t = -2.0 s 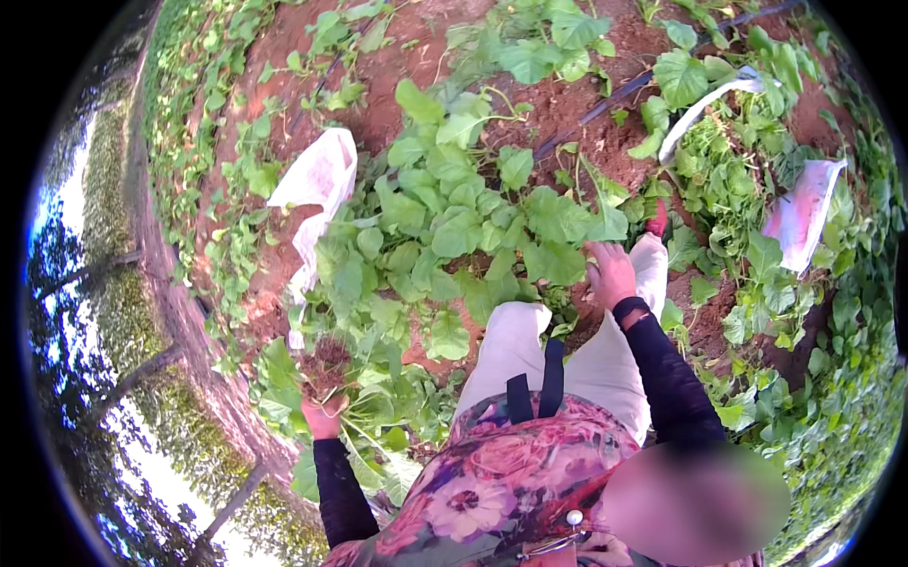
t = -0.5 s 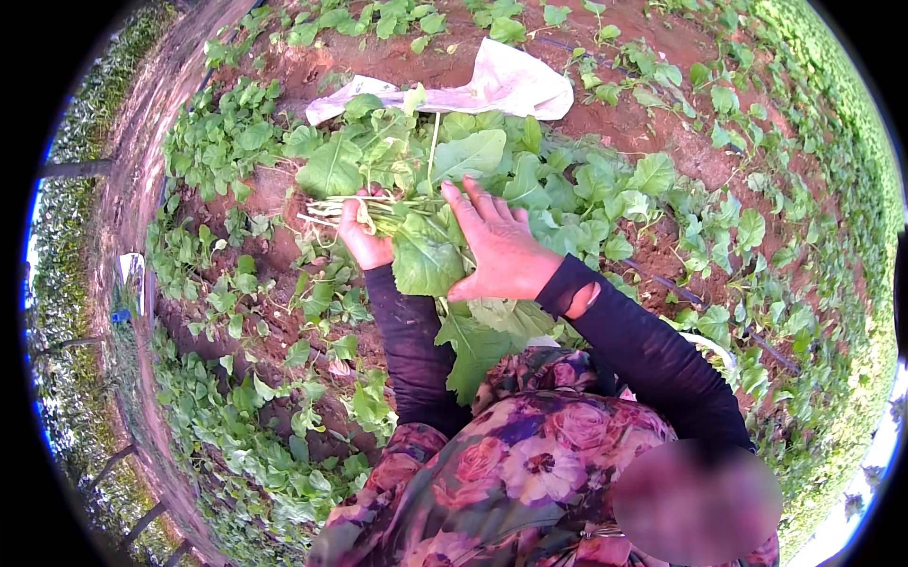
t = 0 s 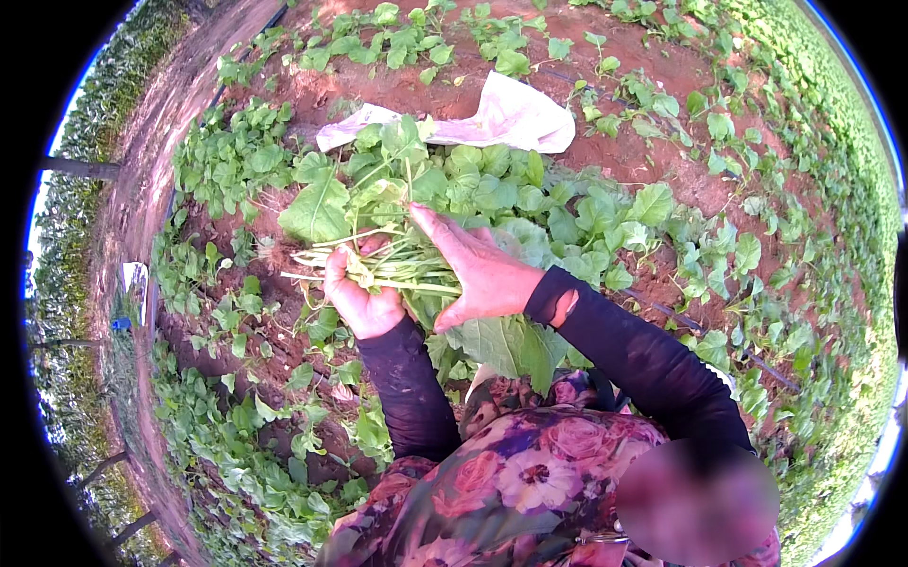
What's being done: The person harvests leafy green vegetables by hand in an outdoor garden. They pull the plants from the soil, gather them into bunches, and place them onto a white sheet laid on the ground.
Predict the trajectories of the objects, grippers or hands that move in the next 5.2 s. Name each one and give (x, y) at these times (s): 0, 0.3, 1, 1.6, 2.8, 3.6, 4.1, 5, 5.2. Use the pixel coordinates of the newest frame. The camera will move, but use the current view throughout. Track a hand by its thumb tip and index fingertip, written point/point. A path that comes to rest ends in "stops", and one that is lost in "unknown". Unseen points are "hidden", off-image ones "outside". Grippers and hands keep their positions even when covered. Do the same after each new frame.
bunch of leafy greens with roots: (397, 266) (383, 252) (424, 261) (363, 177) (676, 395) (702, 403) (710, 402) hidden hidden
left hand: (336, 247)/(342, 239) (323, 230)/(331, 226) (410, 255)/(422, 247) (419, 186)/(413, 185) (673, 396)/(678, 393) (704, 395)/(704, 394) (694, 408)/(708, 405) (593, 275)/(592, 273) (555, 280)/(548, 274)
right hand: (439, 329)/(422, 204) (405, 315)/(403, 221) (457, 281)/(430, 258) (631, 366)/(631, 366) (616, 482)/(632, 492) (656, 353)/(656, 350) (658, 360)/(659, 357) (599, 369)/(601, 365) (585, 371)/(587, 367)

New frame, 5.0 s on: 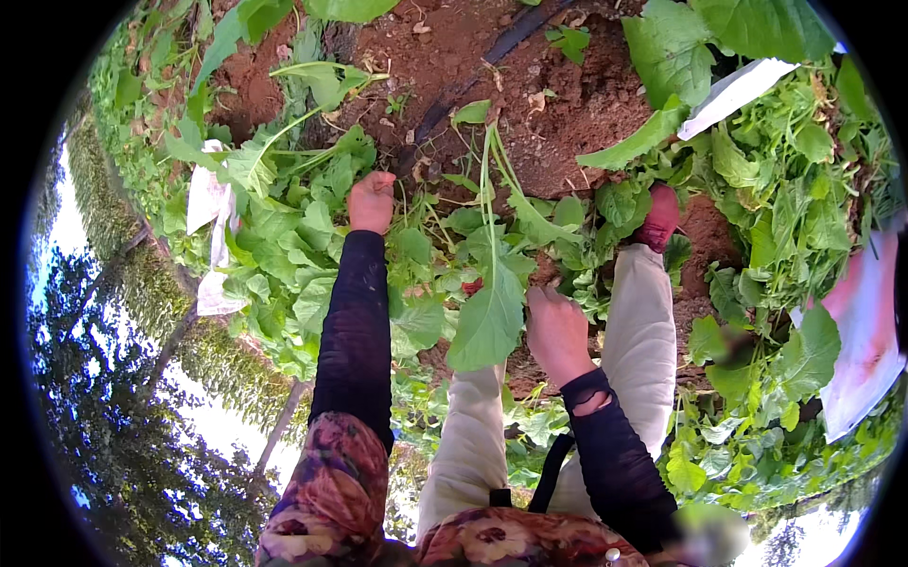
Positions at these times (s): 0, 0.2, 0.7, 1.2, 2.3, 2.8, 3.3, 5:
bunch of leafy greens with roots: (404, 241) (404, 241) (408, 239) (415, 227) (409, 236) (402, 257) (403, 259) (359, 309)
left hand: (386, 182)/(388, 176) (396, 227)/(389, 228) (411, 208)/(387, 205) (434, 221)/(408, 225) (426, 221)/(425, 231) (421, 257)/(413, 259) (428, 257)/(418, 254) (373, 314)/(360, 308)
right hand: (533, 313)/(531, 301) (524, 325)/(523, 313) (536, 317)/(528, 307) (527, 312)/(524, 286) (563, 302)/(532, 287) (553, 300)/(530, 286) (562, 305)/(538, 290) (506, 315)/(507, 300)

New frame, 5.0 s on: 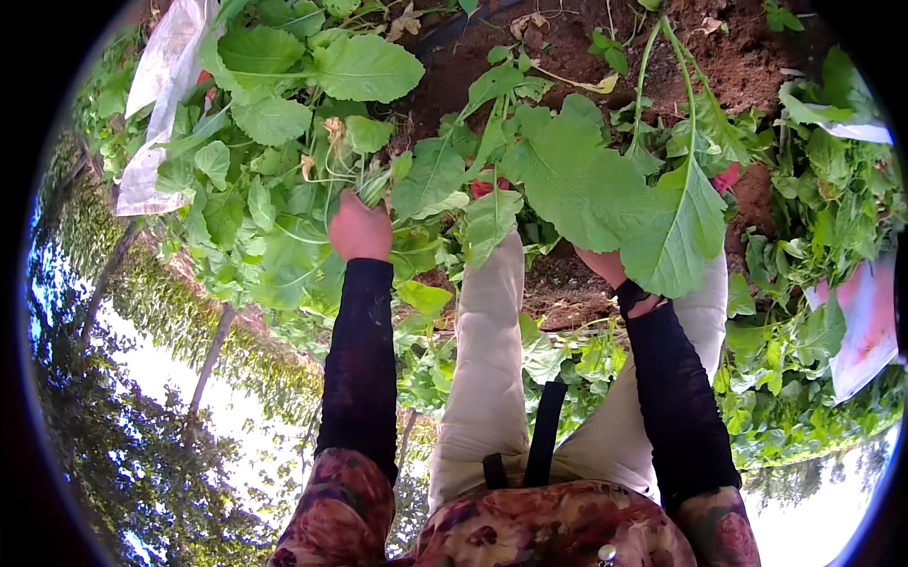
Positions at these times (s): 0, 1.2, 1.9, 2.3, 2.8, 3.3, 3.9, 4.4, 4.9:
bunch of leafy greens with roots: (362, 198) (163, 520) (190, 458) (598, 238) (790, 311) (758, 193) hidden hidden hidden
left hand: (377, 208)/(357, 200) (167, 549)/(166, 544) unknown

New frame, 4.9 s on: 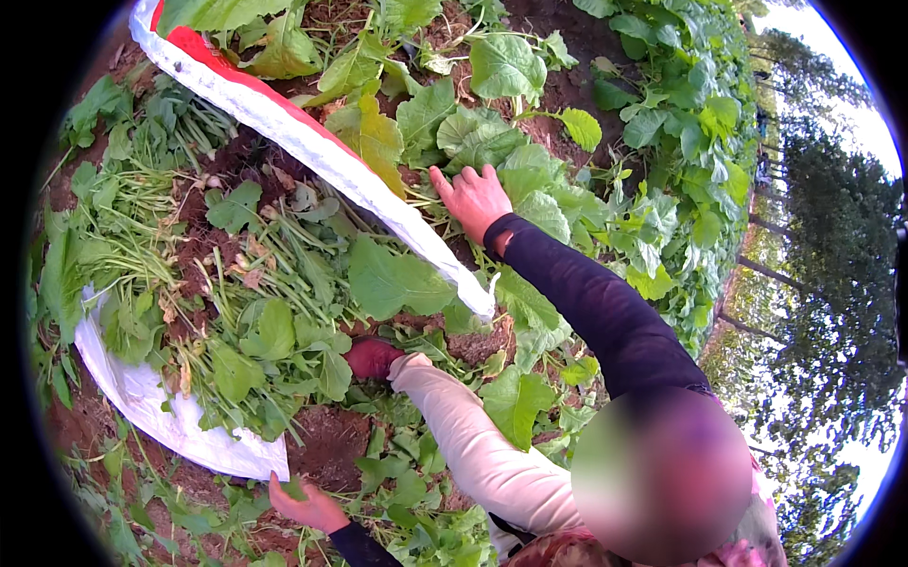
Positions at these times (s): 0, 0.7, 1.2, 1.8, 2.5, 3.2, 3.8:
white and pink sheet: (248, 248) (248, 248) (248, 248) (248, 248) (335, 321) (457, 401) (471, 457)
left hand: (300, 489)/(270, 477) (370, 508)/(351, 494) (331, 488)/(302, 484) (280, 435)/(277, 449) (388, 487)/(383, 478) (502, 488)/(502, 486) (368, 553)/(360, 559)
right hand: (460, 198)/(438, 168) (558, 438)/(556, 433) (540, 321)/(521, 301) (445, 224)/(438, 192) (497, 315)/(488, 302) (574, 392)/(572, 381) (516, 514)/(514, 512)

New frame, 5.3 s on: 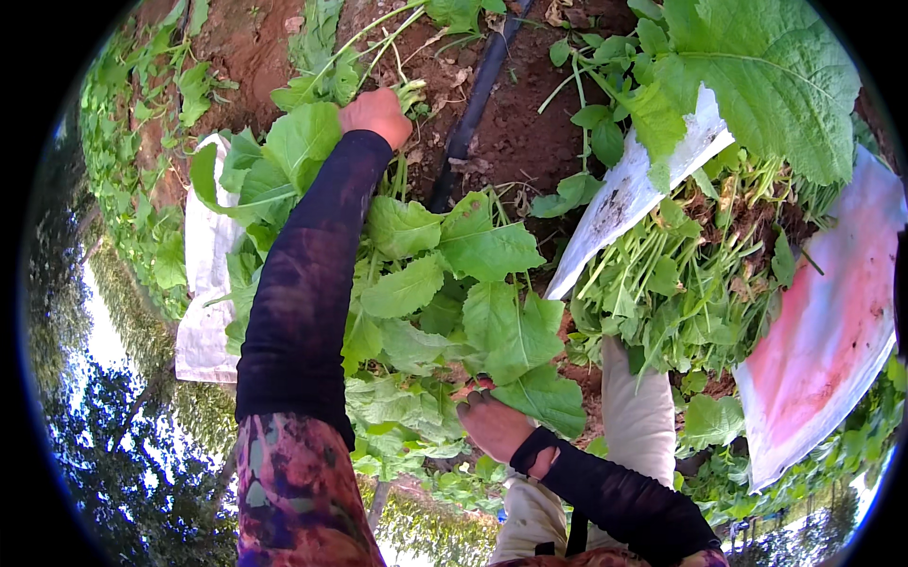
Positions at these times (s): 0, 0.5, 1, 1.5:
bunch of broad-leaved greens: (362, 120) (272, 144) (368, 179) (350, 193)
left hand: (395, 122)/(384, 103) (310, 141)/(300, 131) (414, 166)/(394, 154) (380, 186)/(375, 180)

